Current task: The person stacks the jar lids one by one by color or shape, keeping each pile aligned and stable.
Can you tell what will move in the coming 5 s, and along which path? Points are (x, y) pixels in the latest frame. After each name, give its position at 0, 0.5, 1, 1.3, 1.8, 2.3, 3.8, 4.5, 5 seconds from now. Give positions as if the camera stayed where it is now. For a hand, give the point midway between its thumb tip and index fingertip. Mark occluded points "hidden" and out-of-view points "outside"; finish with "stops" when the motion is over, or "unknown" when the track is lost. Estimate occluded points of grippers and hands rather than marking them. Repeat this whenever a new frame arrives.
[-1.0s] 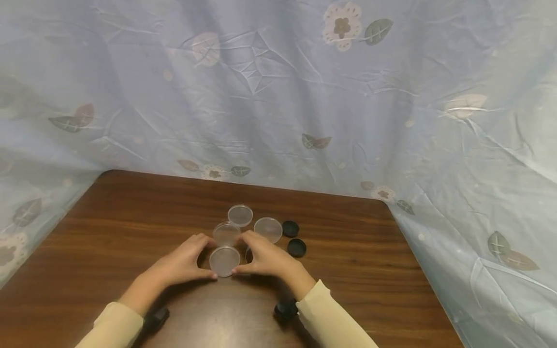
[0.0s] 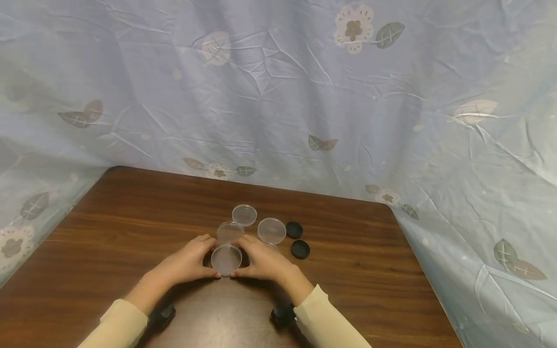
clear round plastic lid: (226, 259) (223, 261) (218, 271) (213, 278) (205, 285) stops
left hand: (221, 261) (220, 260) (214, 268) (210, 276) (204, 285) (201, 285) (201, 280) (215, 235) (225, 233)
right hand: (231, 258) (228, 260) (223, 270) (218, 277) (210, 284) (207, 283) (211, 278) (236, 232) (236, 236)

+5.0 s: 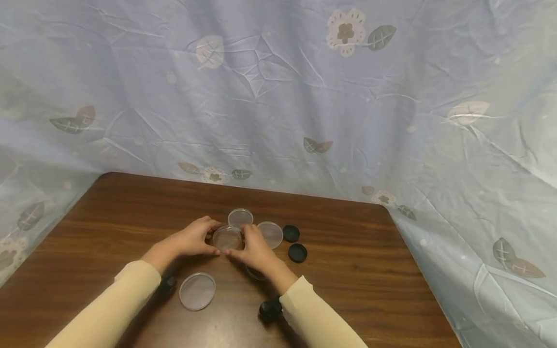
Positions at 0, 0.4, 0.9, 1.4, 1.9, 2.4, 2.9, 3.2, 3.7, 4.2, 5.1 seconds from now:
clear round plastic lid: (227, 239) (227, 239) (226, 240) (226, 242) (224, 249) (215, 262) (203, 279) (199, 286) stops
left hand: (221, 238) (222, 238) (223, 240) (222, 242) (220, 247) (214, 260) (202, 278) (199, 284) (199, 289) stops
right hand: (232, 241) (230, 241) (230, 242) (229, 244) (229, 249) (222, 261) (210, 278) (207, 284) (205, 288) stops

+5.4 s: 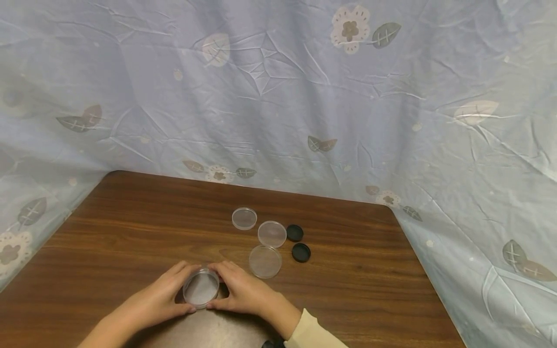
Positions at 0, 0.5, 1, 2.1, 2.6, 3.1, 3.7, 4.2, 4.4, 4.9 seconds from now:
left hand: (201, 287) (201, 288) (203, 288) (202, 232) (220, 221) (232, 218) (242, 217) stops
right hand: (206, 285) (207, 285) (208, 284) (247, 237) (256, 220) (253, 218) (247, 218) stops

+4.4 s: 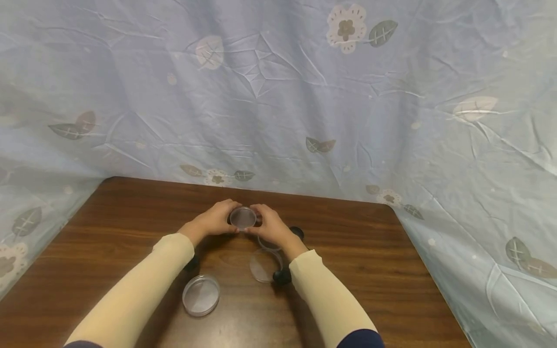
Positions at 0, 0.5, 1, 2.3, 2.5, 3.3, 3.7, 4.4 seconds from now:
clear round plastic lid: (243, 218) (242, 221) (234, 234) (207, 274) (204, 278) (201, 287) stops
left hand: (240, 218) (239, 220) (232, 234) (207, 273) (203, 277) (200, 287) stops
right hand: (246, 218) (246, 221) (239, 233) (213, 272) (210, 276) (207, 285) stops

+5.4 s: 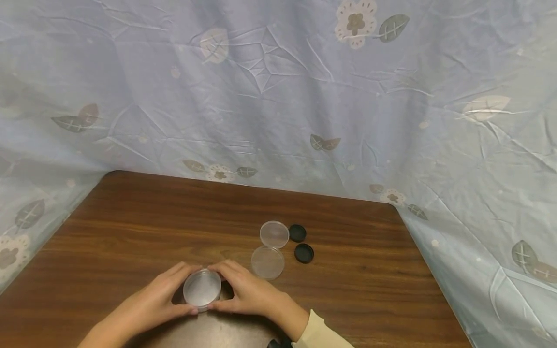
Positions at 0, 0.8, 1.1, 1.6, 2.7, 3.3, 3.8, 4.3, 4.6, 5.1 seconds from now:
clear round plastic lid: (202, 288) (199, 288) (200, 289) (200, 291) (220, 290) stops
left hand: (203, 289) (202, 286) (201, 285) (200, 285) (222, 258) (251, 256) (258, 261) (259, 263) (260, 263) (265, 263)
right hand: (208, 286) (209, 285) (209, 285) (209, 284) (260, 264) (277, 259) (273, 261) (271, 263) (271, 263) (274, 270)

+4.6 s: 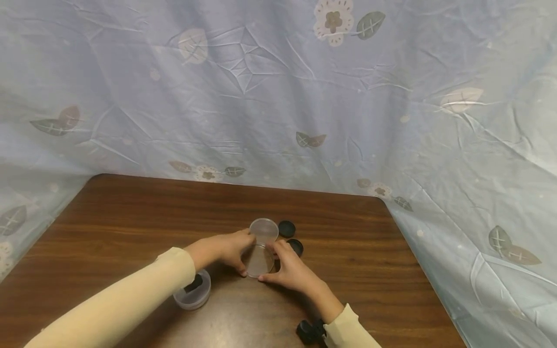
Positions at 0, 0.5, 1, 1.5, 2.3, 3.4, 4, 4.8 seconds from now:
larger clear plastic lid: (259, 261) (258, 269) (258, 277) (260, 281) stops
left hand: (249, 261) (254, 260) (251, 276) (251, 280) (250, 282) (246, 280) (257, 222) (257, 232)
right hand: (261, 260) (263, 267) (264, 277) (264, 281) (262, 282) (266, 272) (278, 235) (269, 230)

